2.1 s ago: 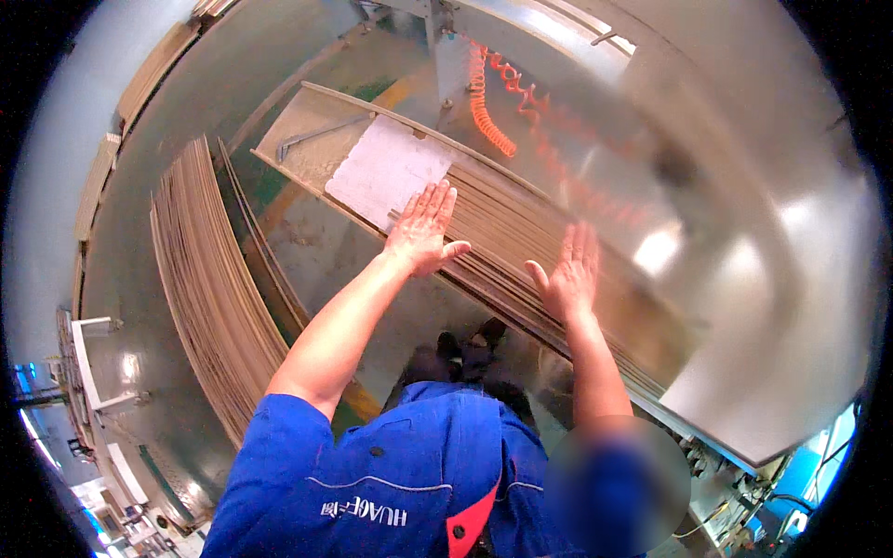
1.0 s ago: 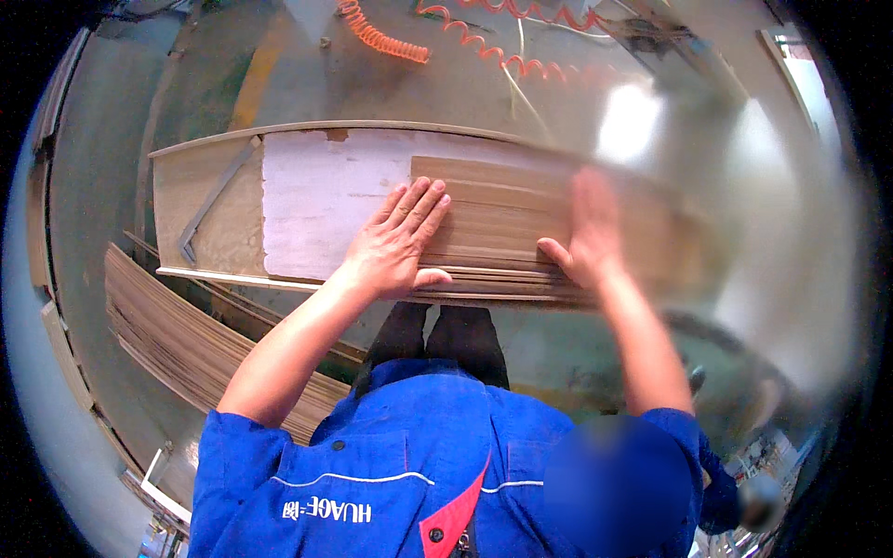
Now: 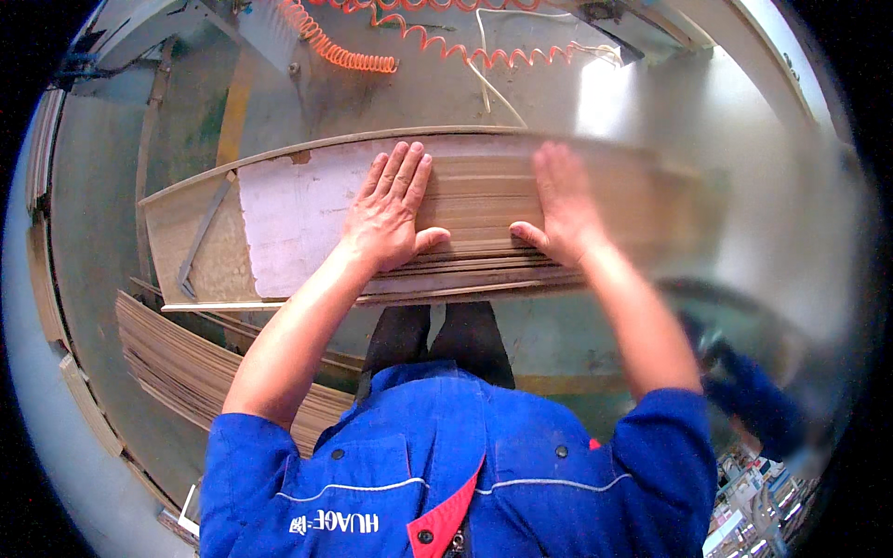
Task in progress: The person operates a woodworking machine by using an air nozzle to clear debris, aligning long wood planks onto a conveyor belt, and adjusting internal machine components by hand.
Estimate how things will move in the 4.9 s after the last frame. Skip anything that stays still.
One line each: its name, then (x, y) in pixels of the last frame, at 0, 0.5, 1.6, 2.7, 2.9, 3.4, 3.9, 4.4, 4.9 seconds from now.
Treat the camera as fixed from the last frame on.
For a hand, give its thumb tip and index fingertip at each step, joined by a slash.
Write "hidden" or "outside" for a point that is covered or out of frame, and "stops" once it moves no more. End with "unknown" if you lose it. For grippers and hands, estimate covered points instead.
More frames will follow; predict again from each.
stack of long thin wood planks: (516, 218) (513, 212) (508, 209) (505, 202) (509, 198) (517, 196) (511, 197) (591, 185) (659, 197)
left hand: (449, 231)/(426, 153) (445, 233)/(422, 157) (414, 301)/(389, 232) (404, 273)/(367, 224) (404, 263)/(366, 220) (414, 287)/(378, 229) (398, 282)/(348, 224) (382, 262)/(349, 214) (376, 197)/(344, 182)
right hand: (516, 227)/(544, 154) (462, 197)/(476, 140) unknown

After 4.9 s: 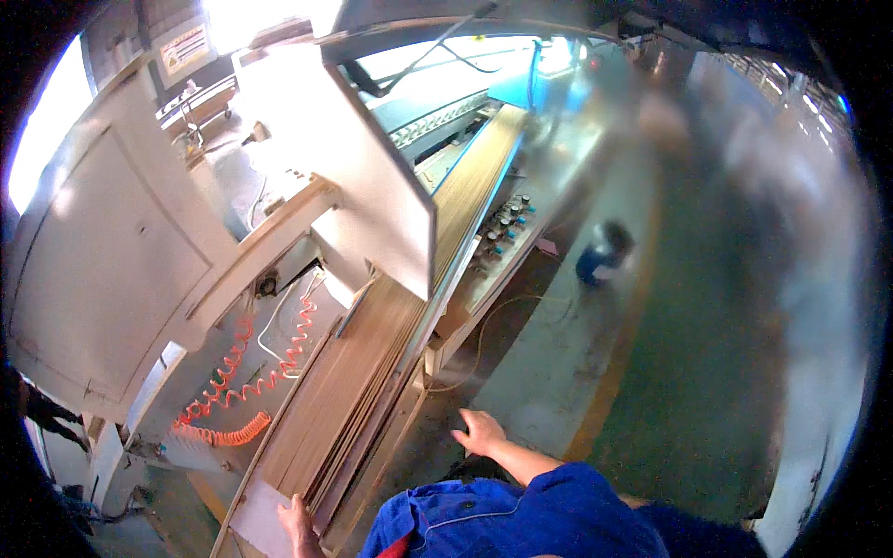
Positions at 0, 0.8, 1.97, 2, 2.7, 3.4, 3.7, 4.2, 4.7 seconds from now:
stack of long thin wood planks: (391, 324) (376, 364) (413, 326) (411, 326) (506, 191) stops
left hand: (298, 496)/(287, 502) (284, 478)/(290, 486) (326, 539)/(308, 527) (329, 540)/(308, 527) (333, 537)/(325, 532) (457, 489)/(440, 464) (516, 432)/(497, 424) (540, 403)/(527, 404) (654, 237)/(645, 236)
right hand: (456, 435)/(464, 415) (535, 365)/(536, 365) (409, 186)/(397, 176) (410, 187)/(397, 178) (469, 137)/(463, 139) (621, 509)/(623, 515) (618, 473)/(617, 478) (688, 404)/(686, 408) (705, 378)/(705, 380)

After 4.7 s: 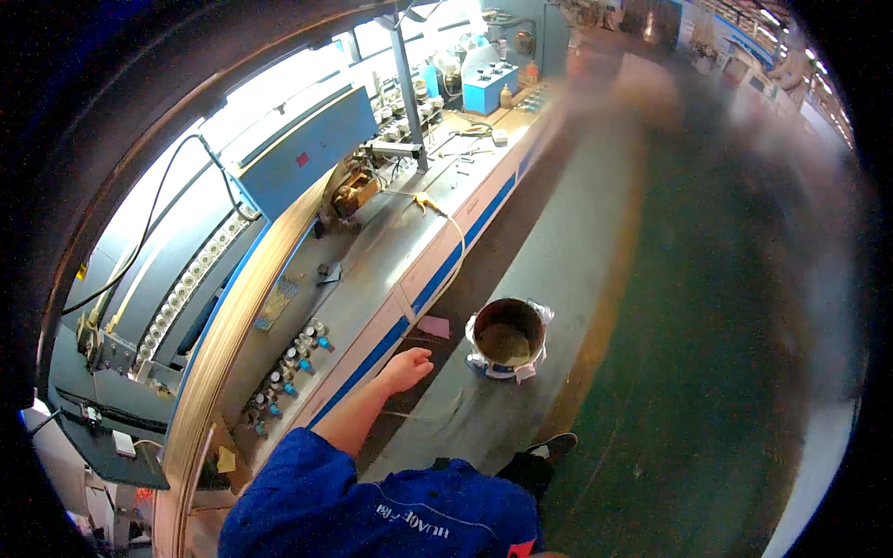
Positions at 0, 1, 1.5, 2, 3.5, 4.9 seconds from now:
left hand: (429, 369)/(426, 360) (531, 267)/(519, 269) (520, 253)/(504, 266) (432, 113)/(409, 109) (373, 68)/(367, 76) unknown
right hand: (555, 541)/(550, 546) (660, 278)/(661, 284) (617, 211)/(620, 217) (520, 139)/(521, 143) (403, 97)/(407, 95) (497, 177)/(502, 175)

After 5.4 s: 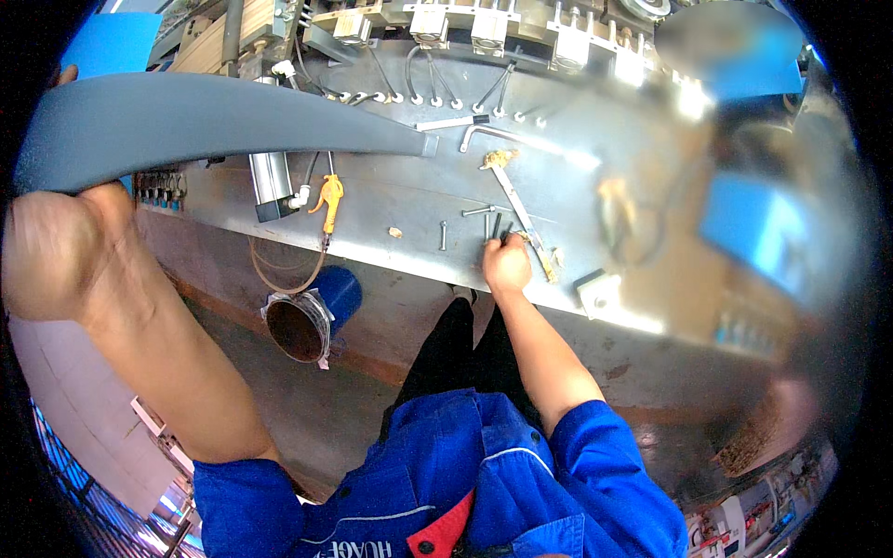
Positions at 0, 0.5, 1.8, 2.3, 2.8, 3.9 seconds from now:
flat metal scraper with glue-crusted ends: (520, 212) (520, 212) (521, 206) (426, 47) (412, 3) (417, 2)
dark metal bolt: (505, 234) hidden (461, 221) stops
right hand: (493, 246)/(505, 246) (455, 224)/(457, 216) (526, 233)/(541, 230) (430, 67)/(430, 78) (410, 14)/(415, 28) (412, 14)/(408, 31)

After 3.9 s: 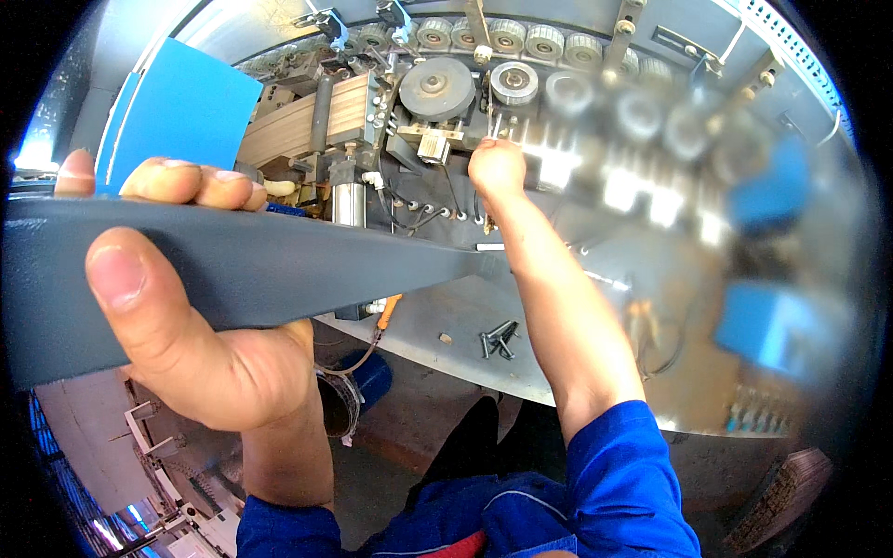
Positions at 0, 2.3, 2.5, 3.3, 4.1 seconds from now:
yellow air nozzle gun: (389, 307) (389, 307) (389, 307) (391, 298) (426, 417)
flat metal scraper with glue-crusted ends: (490, 128) (552, 329) stops
right hand: (486, 142)/(480, 156) (568, 381)/(582, 372) (594, 347)/(607, 333) (539, 410)/(546, 395) (475, 394)/(480, 367)

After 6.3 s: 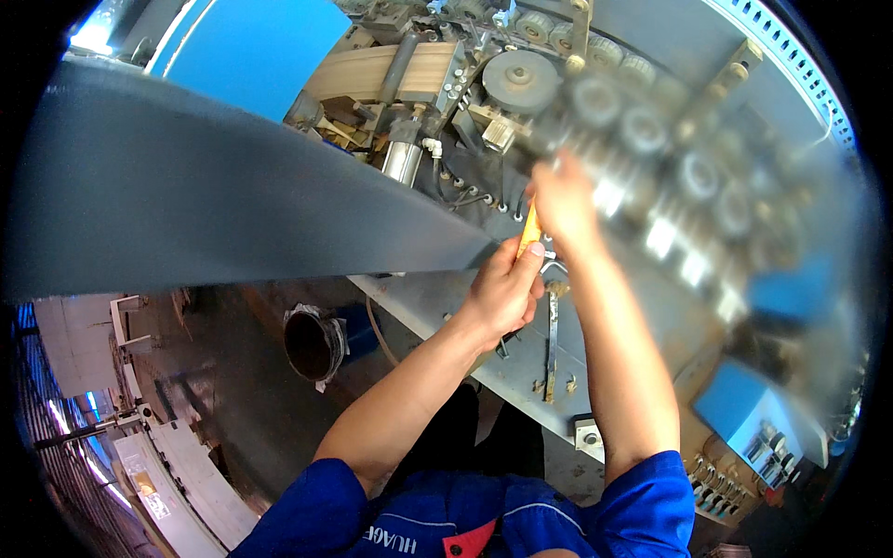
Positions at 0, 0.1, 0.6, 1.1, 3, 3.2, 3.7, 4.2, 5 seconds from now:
yellow air nozzle gun: (532, 226) (535, 220) (554, 213) (555, 222) (483, 362) (474, 365) (471, 365) (499, 311) (549, 222)
left hand: (537, 243)/(544, 256) (542, 235)/(548, 250) (559, 239)/(551, 232) (559, 254)/(547, 235) (480, 391)/(467, 353) (470, 394)/(459, 357) (466, 396)/(455, 359) (494, 348)/(478, 308) (536, 270)/(523, 247)
right hand: (543, 167)/(561, 153) (543, 164)/(558, 152) (559, 168)/(568, 146) (564, 183)/(570, 156) (565, 166)/(565, 147) (557, 140)/(558, 118) (557, 131)/(556, 117) (589, 171)/(592, 178) (542, 216)/(551, 205)

